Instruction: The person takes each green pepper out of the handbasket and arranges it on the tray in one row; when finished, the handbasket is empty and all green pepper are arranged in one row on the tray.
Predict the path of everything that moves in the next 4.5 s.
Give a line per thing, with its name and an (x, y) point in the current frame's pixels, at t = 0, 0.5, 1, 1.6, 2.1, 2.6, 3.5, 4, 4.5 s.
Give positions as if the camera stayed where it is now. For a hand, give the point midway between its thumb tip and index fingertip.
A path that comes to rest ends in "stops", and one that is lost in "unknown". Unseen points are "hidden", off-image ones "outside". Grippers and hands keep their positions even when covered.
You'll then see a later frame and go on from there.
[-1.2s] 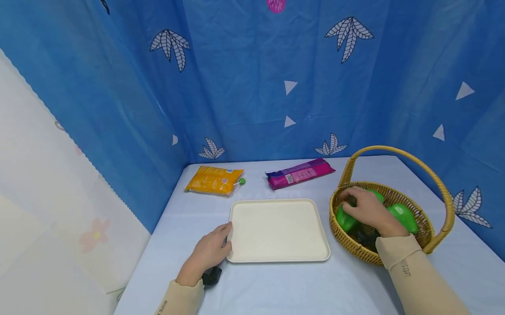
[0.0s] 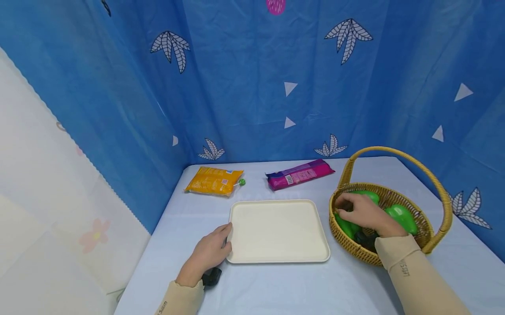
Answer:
green bell pepper: (346, 222) (347, 215) (346, 212) (345, 211) (346, 200) (339, 192) (247, 204) (240, 206) (242, 206)
right hand: (338, 211) (339, 202) (339, 203) (340, 204) (345, 194) (336, 186) (242, 202) (234, 206) (239, 198)

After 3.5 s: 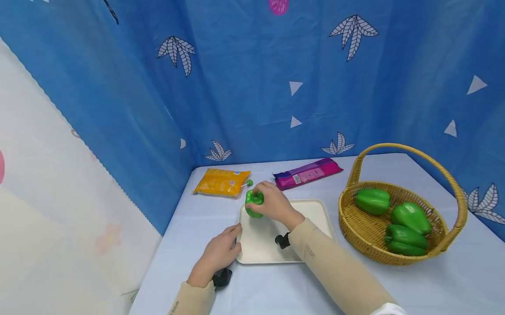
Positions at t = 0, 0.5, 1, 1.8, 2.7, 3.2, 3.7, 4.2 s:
green bell pepper: (372, 201) (372, 201) (372, 201) (362, 200) (364, 204) (363, 205) (360, 205) (359, 201)
right hand: (249, 203) (242, 207) (247, 198) (361, 187) (360, 193) (356, 195) (352, 195) (359, 189)

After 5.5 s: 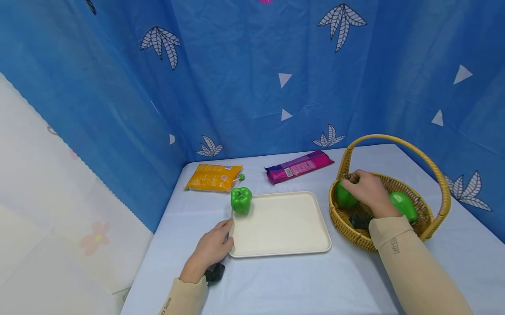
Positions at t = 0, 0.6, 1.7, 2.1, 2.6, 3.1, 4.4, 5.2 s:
green bell pepper: (346, 194) (346, 194) (349, 182) (309, 186) (266, 197) (261, 200) stops
right hand: (349, 183) (348, 186) (348, 173) (307, 181) (263, 194) (257, 197) (258, 194) (357, 171)

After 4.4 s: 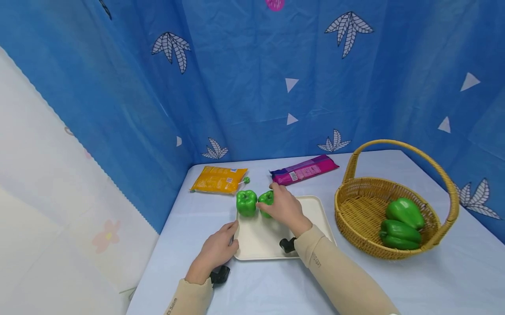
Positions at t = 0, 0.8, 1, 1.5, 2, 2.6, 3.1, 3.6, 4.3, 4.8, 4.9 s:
green bell pepper: (405, 212) (405, 212) (405, 212) (416, 215) (400, 205) (404, 209) (360, 202) (354, 204) (357, 200) stops
right hand: (264, 197) (363, 175) (374, 190) (377, 199) (358, 197) (372, 197) (352, 203) (345, 201) (356, 187) stops

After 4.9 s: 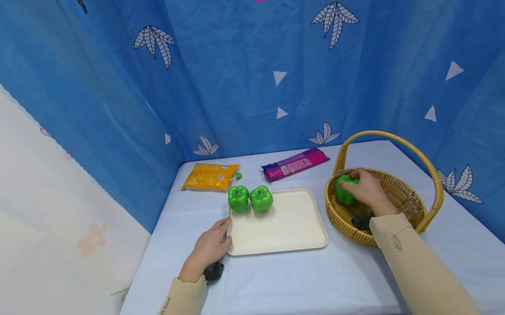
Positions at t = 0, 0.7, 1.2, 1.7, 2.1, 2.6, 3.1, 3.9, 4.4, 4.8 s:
green bell pepper: (346, 190) (352, 180) (347, 172) (309, 173) (285, 185) (281, 192) stops
right hand: (347, 180) (354, 170) (348, 162) (308, 169) (282, 184) (278, 192) (278, 192) (285, 183) (340, 179) (357, 204)

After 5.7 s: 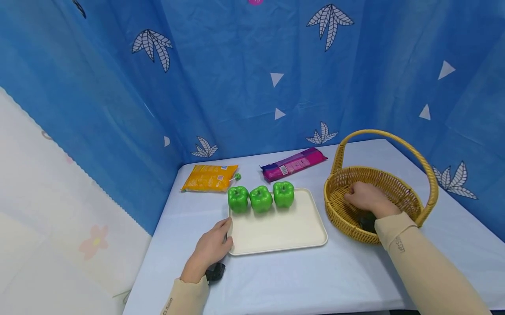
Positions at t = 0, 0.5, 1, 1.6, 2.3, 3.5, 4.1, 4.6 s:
green bell pepper: (381, 219) (381, 219) (381, 219) (381, 219) (387, 227) (369, 214) (355, 201) (356, 197)
right hand: (353, 201) (360, 190) unknown

